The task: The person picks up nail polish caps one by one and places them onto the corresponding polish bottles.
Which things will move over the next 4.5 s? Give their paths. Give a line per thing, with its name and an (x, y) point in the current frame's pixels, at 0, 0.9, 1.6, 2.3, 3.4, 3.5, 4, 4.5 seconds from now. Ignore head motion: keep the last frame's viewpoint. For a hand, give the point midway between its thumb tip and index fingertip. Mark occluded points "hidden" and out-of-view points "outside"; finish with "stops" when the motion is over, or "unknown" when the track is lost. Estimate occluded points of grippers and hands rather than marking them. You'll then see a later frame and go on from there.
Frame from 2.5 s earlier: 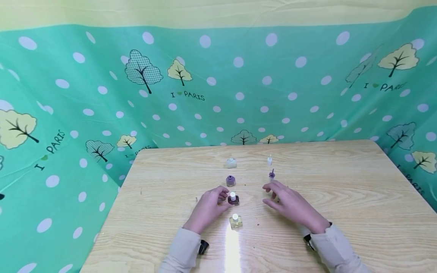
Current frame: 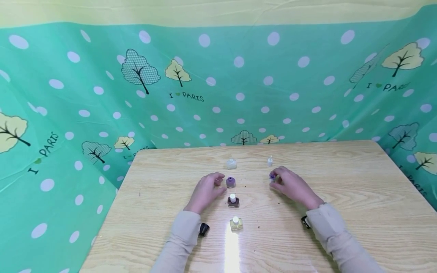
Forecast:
purple nail polish bottle: (231, 182) (231, 182) (229, 181) (222, 180) (224, 182) (225, 182) (230, 186) (231, 187)
white cap with purple brush: (272, 177) (273, 179) (275, 177) (275, 178) (269, 177) (267, 178) (260, 181) (256, 183)
right hand: (269, 182) (269, 184) (271, 182) (272, 183) (267, 181) (265, 181) (258, 184) (254, 185)

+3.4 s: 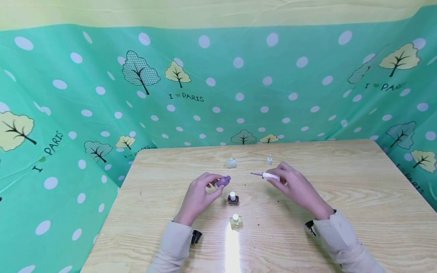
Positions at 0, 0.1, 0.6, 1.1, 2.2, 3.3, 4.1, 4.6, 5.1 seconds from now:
purple nail polish bottle: (223, 181) (225, 181) (229, 185) (231, 186) (235, 188) (236, 191) (233, 192) stops
white cap with purple brush: (268, 176) (266, 177) (259, 180) (255, 182) (250, 186) (251, 190) (247, 189) stops
left hand: (221, 185) (222, 185) (226, 188) (228, 189) (234, 191) (235, 194) (231, 195) stops
right hand: (265, 180) (263, 180) (257, 183) (253, 184) (247, 190) (249, 196) (247, 193) (249, 195) (246, 193)

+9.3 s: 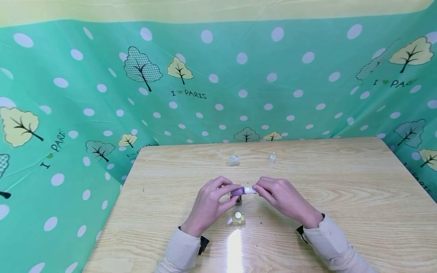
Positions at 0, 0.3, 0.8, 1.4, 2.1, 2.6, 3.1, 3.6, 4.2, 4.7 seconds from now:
purple nail polish bottle: (237, 192) (236, 190) (238, 190) (239, 191) (238, 190) (238, 190) (238, 189) (239, 187) (236, 183) (233, 180)
white cap with purple brush: (251, 190) (251, 187) (252, 189) (252, 190) (252, 189) (253, 189) (252, 187) (253, 186) (249, 180) (243, 175)
left hand: (237, 194) (235, 193) (236, 194) (238, 194) (237, 193) (238, 193) (238, 192) (240, 190) (237, 185) (234, 182)
right hand: (253, 193) (249, 191) (251, 194) (254, 196) (250, 192) (250, 193) (250, 192) (250, 189) (252, 185) (256, 183)

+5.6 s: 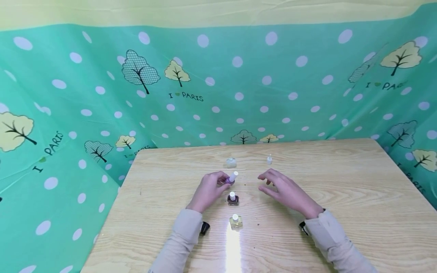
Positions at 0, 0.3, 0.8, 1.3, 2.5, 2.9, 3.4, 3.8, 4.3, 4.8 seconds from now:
clear nail polish bottle: (231, 162) (231, 162) (231, 162) (231, 162) (231, 162) (231, 162) (232, 162) (231, 163) (227, 163) (220, 165)
left hand: (228, 184) (228, 184) (229, 184) (225, 183) (224, 166) (226, 164) (228, 164) (227, 165) (223, 164) (217, 166)
right hand: (257, 185) (258, 185) (258, 186) (261, 184) (271, 167) (268, 165) (267, 165) (267, 164) stops

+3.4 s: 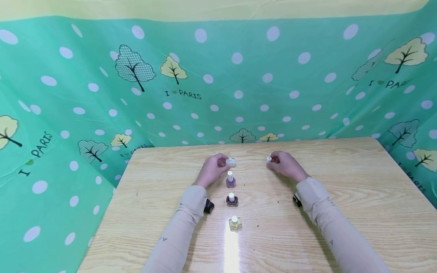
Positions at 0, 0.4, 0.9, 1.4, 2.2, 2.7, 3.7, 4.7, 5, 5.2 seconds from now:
clear nail polish bottle: (231, 162) (230, 163) (226, 163) (219, 166) (215, 172) (220, 178) (227, 183) (231, 184) (232, 184) (234, 186)
white cap with clear brush: (269, 159) (269, 159) (271, 159) (271, 161) (267, 166) (258, 173) (249, 180) (250, 182) stops
left hand: (227, 164) (226, 164) (222, 164) (216, 166) (214, 172) (219, 178) (227, 184) (231, 185) (232, 185) (235, 187)
right hand: (266, 165) (267, 164) (269, 163) (270, 164) (264, 169) (255, 175) (247, 183) (247, 187) stops

